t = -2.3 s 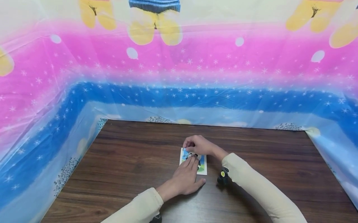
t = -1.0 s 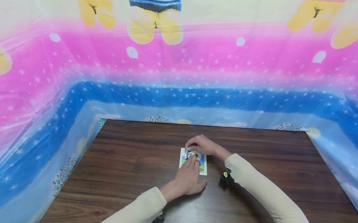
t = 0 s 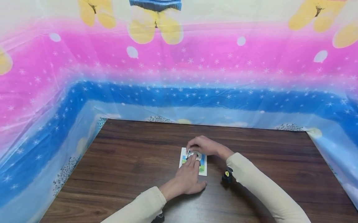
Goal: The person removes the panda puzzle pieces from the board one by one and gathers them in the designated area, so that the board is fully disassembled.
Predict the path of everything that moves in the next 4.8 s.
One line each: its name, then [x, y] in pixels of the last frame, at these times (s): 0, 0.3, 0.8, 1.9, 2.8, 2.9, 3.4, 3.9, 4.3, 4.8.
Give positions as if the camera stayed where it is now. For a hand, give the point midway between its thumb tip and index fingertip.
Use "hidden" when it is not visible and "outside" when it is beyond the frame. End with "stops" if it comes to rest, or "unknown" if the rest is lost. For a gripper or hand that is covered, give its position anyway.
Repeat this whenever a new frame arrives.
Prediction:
light blue sky corner puzzle piece: [189, 152] [189, 152] [188, 152] [185, 138] [222, 152] [223, 154] [226, 159] stops
right hand: [184, 149] [185, 148] [184, 148] [181, 135] [215, 145] [216, 147] [217, 152] [217, 151] [213, 148] [202, 146]

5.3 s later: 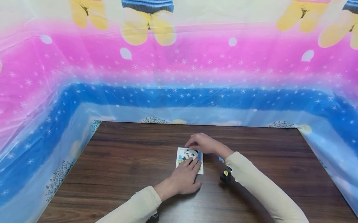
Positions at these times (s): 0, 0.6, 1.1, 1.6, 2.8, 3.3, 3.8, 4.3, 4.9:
white panda face puzzle piece: [190, 154] [190, 154] [190, 153] [191, 153] [191, 153] [190, 149] [206, 148] [228, 151] [236, 158]
right hand: [184, 146] [183, 150] [183, 149] [185, 148] [185, 148] [186, 143] [200, 142] [221, 146] [228, 152]

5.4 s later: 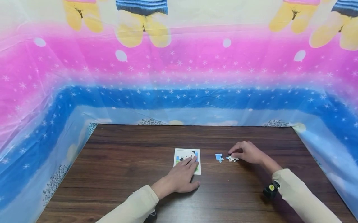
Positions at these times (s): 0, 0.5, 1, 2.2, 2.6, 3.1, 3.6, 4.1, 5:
blue and white panda ear corner puzzle piece: [195, 154] [195, 154] [195, 154] [195, 155] [195, 154] [193, 153] [204, 151] [228, 150] [246, 158]
right hand: [225, 152] [211, 145] [193, 146] [188, 150] [188, 149] [189, 148] [199, 144] [221, 144] [237, 151]

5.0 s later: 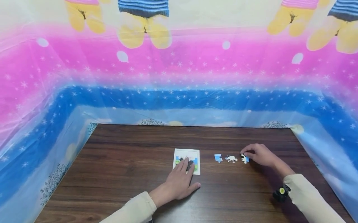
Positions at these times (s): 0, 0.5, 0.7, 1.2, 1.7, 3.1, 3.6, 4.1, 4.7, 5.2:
right hand: [236, 151] [235, 148] [228, 145] [202, 145] [180, 149] [174, 155] stops

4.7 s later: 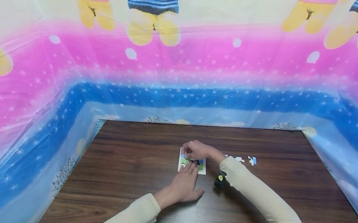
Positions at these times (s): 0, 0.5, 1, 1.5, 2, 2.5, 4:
blue and green edge puzzle piece: [184, 159] [185, 157] [201, 155] [222, 165] [228, 171] stops
right hand: [180, 154] [181, 152] [194, 150] [213, 159] [219, 164] [219, 162] [187, 155]

